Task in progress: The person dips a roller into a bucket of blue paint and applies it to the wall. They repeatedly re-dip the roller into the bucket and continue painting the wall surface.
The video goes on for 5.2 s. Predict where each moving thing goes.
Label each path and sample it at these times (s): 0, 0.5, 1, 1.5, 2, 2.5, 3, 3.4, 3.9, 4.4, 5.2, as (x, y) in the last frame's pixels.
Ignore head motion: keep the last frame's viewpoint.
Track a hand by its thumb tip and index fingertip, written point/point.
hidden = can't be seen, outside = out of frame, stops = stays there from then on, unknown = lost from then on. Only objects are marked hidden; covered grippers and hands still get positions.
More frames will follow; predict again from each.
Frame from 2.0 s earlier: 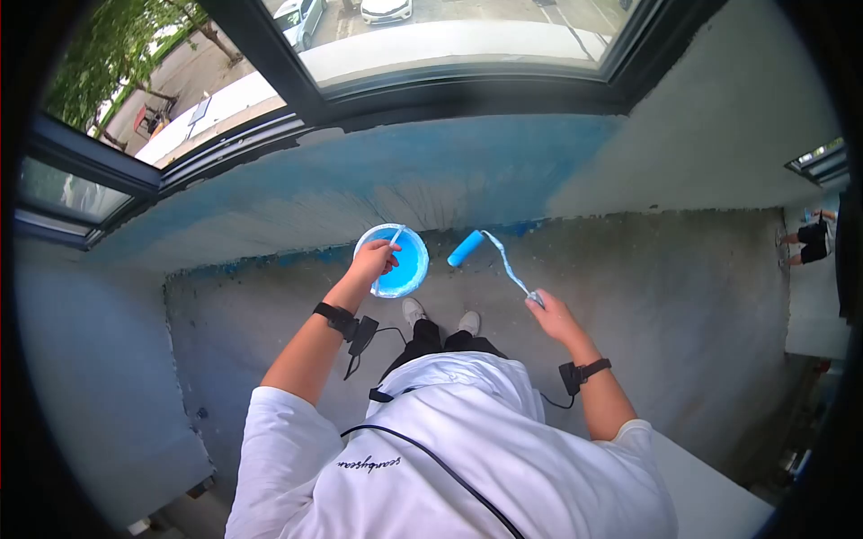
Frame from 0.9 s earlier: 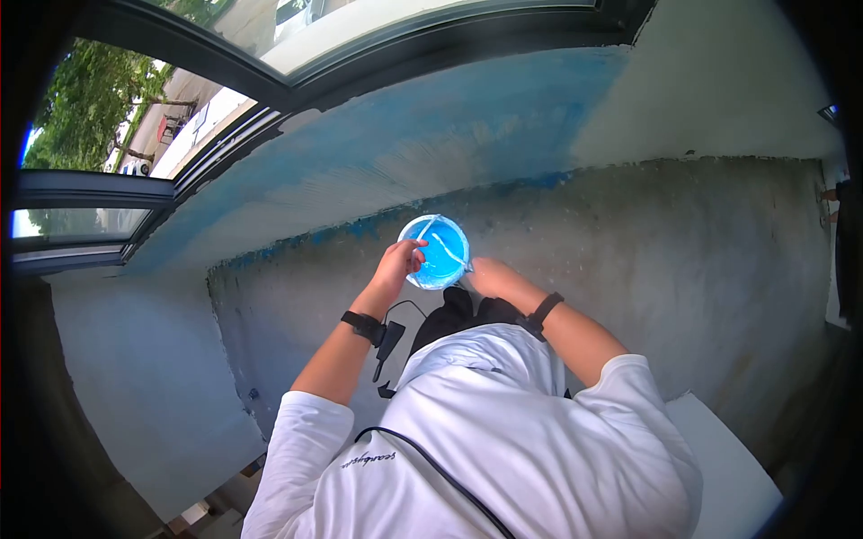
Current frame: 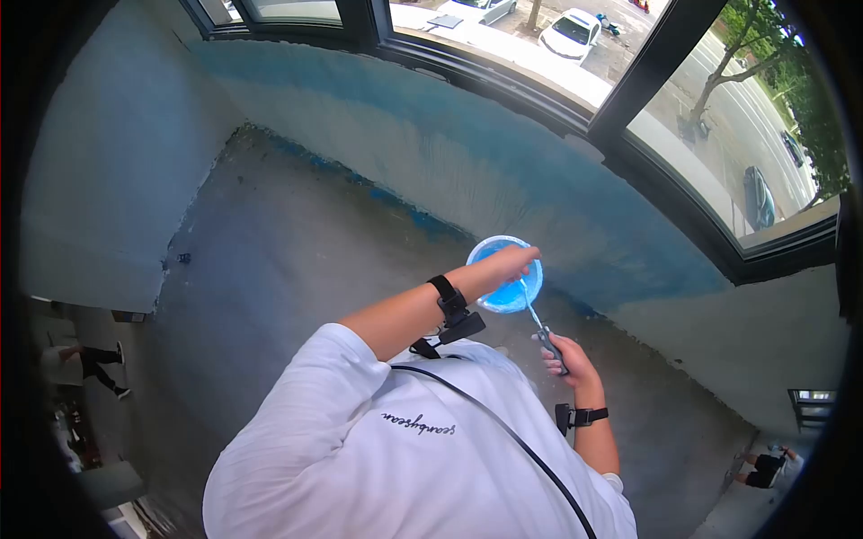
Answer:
white bucket of blue paint: (506, 275) (477, 258) (477, 261) (502, 275) (556, 286) (580, 292) (590, 277) (574, 273) (547, 274) (546, 278) (532, 285)
small blue paint roller: (529, 305) (506, 291) (509, 293) (529, 301) (566, 298) (596, 306) (619, 297) (634, 281) (641, 288) (609, 267) (600, 259)
left hand: (533, 250)/(526, 264) (514, 236)/(508, 247) (512, 242)/(509, 251) (533, 252)/(526, 261) (565, 254)/(561, 266) (578, 272)/(578, 281) (587, 275)/(589, 281) (573, 270)/(575, 276) (542, 269)/(545, 275) (539, 274)/(542, 281) (520, 281)/(524, 288)
right hand: (550, 332)/(534, 338) (535, 327)/(513, 331) (533, 328)/(515, 334) (539, 345)/(534, 348) (578, 342)/(579, 342) (612, 349)/(615, 340) (631, 335)/(635, 327) (642, 311)/(648, 311) (646, 316)/(651, 318) (618, 299)/(624, 300) (610, 288)/(617, 295)

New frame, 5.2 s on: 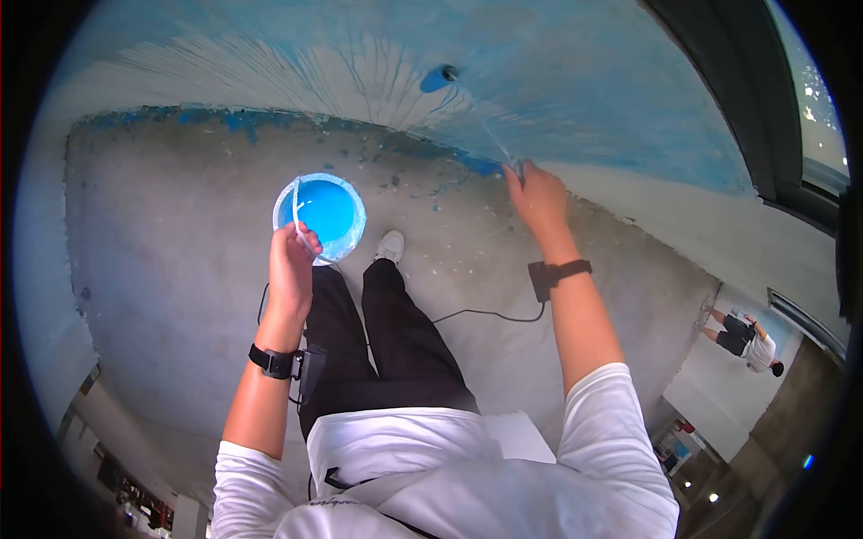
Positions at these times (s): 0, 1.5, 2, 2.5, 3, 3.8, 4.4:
white bucket of blue paint: (320, 218) (289, 282) (367, 272) (412, 276) (402, 283) (339, 292) (352, 292)
small blue paint roller: (477, 112) (529, 144) (579, 171) (604, 152) (602, 190) (584, 190) (641, 205)
left hand: (291, 223)/(304, 231) (265, 289)/(275, 296) (333, 283)/(342, 292) (390, 283)/(397, 291) (393, 296)/(397, 303) (351, 310)/(352, 314) (359, 307)/(359, 311)
right hand: (507, 168)/(525, 177) (545, 198)/(558, 203) (593, 220)/(602, 226) (590, 223)/(589, 226) (583, 240)/(571, 262) (585, 229)/(575, 252) (633, 258)/(618, 278)

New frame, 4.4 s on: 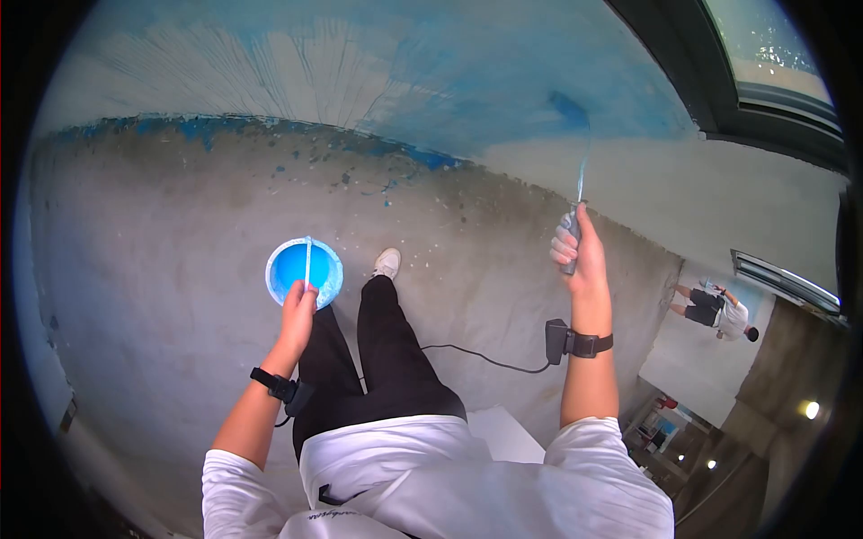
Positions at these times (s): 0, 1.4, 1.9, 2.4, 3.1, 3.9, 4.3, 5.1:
white bucket of blue paint: (305, 274) (400, 257) (408, 260) (394, 268) (333, 269) (272, 270) (244, 272) (218, 268)
small blue paint roller: (584, 151) (537, 158) (582, 160) (490, 109) (465, 123) (407, 102) (471, 117) (495, 129)
left hand: (313, 289)/(314, 294) (393, 274)/(394, 283) (401, 274)/(402, 283) (392, 284)/(395, 292) (335, 287)/(338, 297) (272, 287)/(274, 300) (244, 288)/(249, 298) (219, 284)/(224, 293)
right hand: (584, 204)/(572, 224) (528, 179)/(522, 198) (570, 215)/(564, 232) (522, 153)/(536, 160) (499, 156)/(513, 160) (439, 142)/(456, 149) (484, 161)/(500, 168) (503, 183)/(518, 198)

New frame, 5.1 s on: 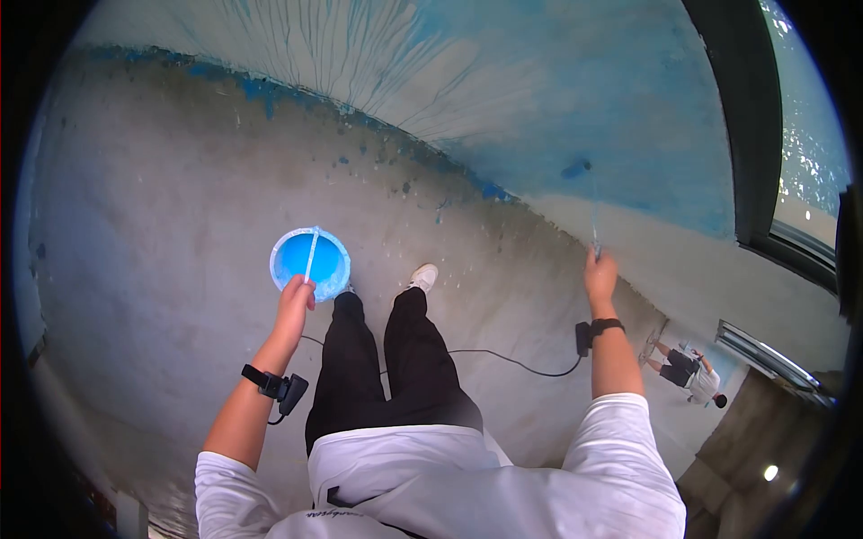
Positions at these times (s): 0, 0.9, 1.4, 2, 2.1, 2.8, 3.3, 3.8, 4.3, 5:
white bucket of blue paint: (310, 264) (276, 275) (331, 247) (411, 275) (427, 278) (487, 247) (338, 181) (316, 220) (664, 351) (693, 356)
small blue paint roller: (593, 198) (552, 156) (570, 161) (585, 243) (591, 260) (604, 270) (516, 209) (433, 268) (526, 243) (614, 297)
left hand: (309, 282)/(313, 293) (254, 274)/(258, 284) (297, 256)/(305, 269) (344, 251)/(355, 280) (367, 250)/(377, 279) (461, 131)/(456, 188) (438, 51)/(417, 139) (481, 20)/(437, 163) (758, 214)/(702, 297) (741, 294)/(706, 329)
right hand: (590, 245)/(595, 258) (555, 193)/(551, 212) (563, 195)/(558, 216) (586, 298)/(577, 308) (588, 315)/(579, 322) (591, 347)/(579, 345) (527, 380)/(537, 360) (484, 380)/(490, 351) (544, 341)/(543, 329) (599, 370)/(605, 359)

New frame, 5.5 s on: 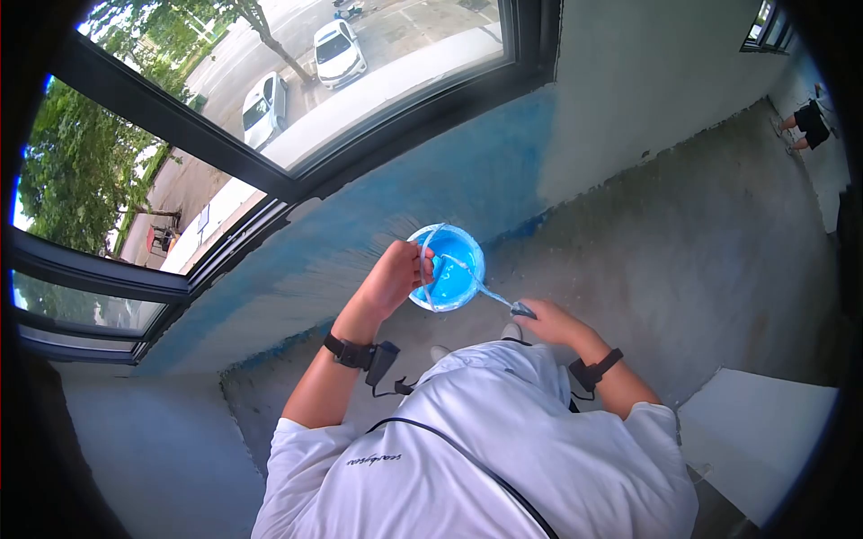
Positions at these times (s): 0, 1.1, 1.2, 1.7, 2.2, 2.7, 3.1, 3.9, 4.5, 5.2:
white bucket of blue paint: (444, 267) (468, 282) (465, 283) (439, 292) (416, 297) (367, 322) (337, 343) (357, 387) (356, 360) (358, 372)
small blue paint roller: (473, 276) (490, 291) (486, 288) (463, 291) (444, 297) (421, 294) (384, 248) (388, 233) (405, 238) (411, 230)
left hand: (414, 244)/(430, 257) (432, 262)/(449, 269) (428, 265)/(446, 271) (400, 275)/(425, 277) (373, 288)/(396, 289) (342, 311)/(354, 314) (326, 338)/(335, 341) (341, 383)/(350, 389) (344, 363)/(350, 365) (348, 370)/(353, 375)
right hand: (517, 319)/(523, 313) (525, 325)/(519, 334) (521, 325)/(517, 334) (501, 329)/(508, 335) (488, 334)/(497, 340) (454, 338)/(459, 345) (407, 276)/(407, 286) (406, 252)/(404, 259) (419, 255)/(418, 260) (426, 252)/(425, 257)

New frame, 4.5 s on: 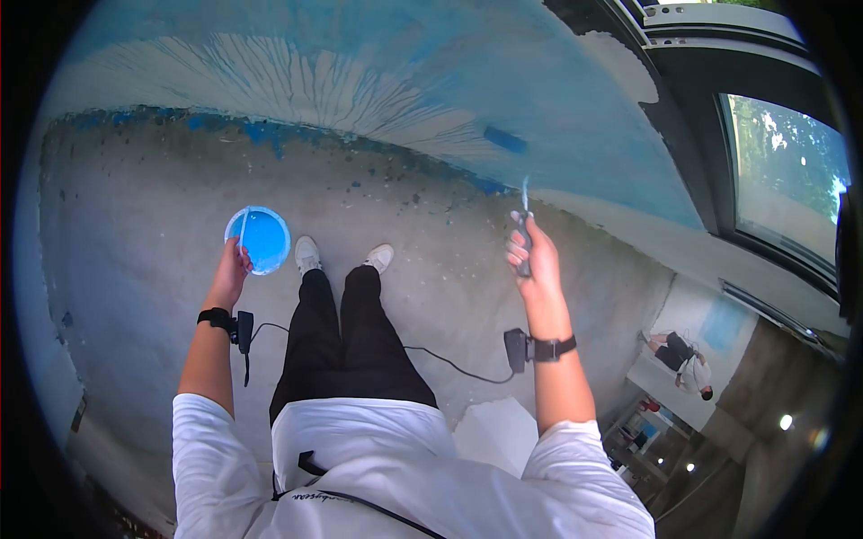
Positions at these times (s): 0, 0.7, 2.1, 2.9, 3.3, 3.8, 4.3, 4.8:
white bucket of blue paint: (256, 240) (247, 257) (292, 229) (363, 192) (377, 192) (376, 200) (370, 197) (369, 197)
small blue paint roller: (526, 177) (552, 187) (451, 246) (389, 198) (392, 191) (384, 202) stops
left hand: (235, 235)/(242, 243) (232, 247)/(236, 257) (285, 233)/(281, 239) (367, 184)/(367, 191) (382, 185)/(381, 190) (378, 192)/(380, 196) (357, 178)/(359, 178) (355, 178)/(357, 176)
right hand: (531, 219)/(514, 215) (553, 235)/(536, 229) (483, 280)/(487, 275) (415, 218)/(417, 213) (409, 207)/(415, 207) (394, 212)/(403, 222) stops

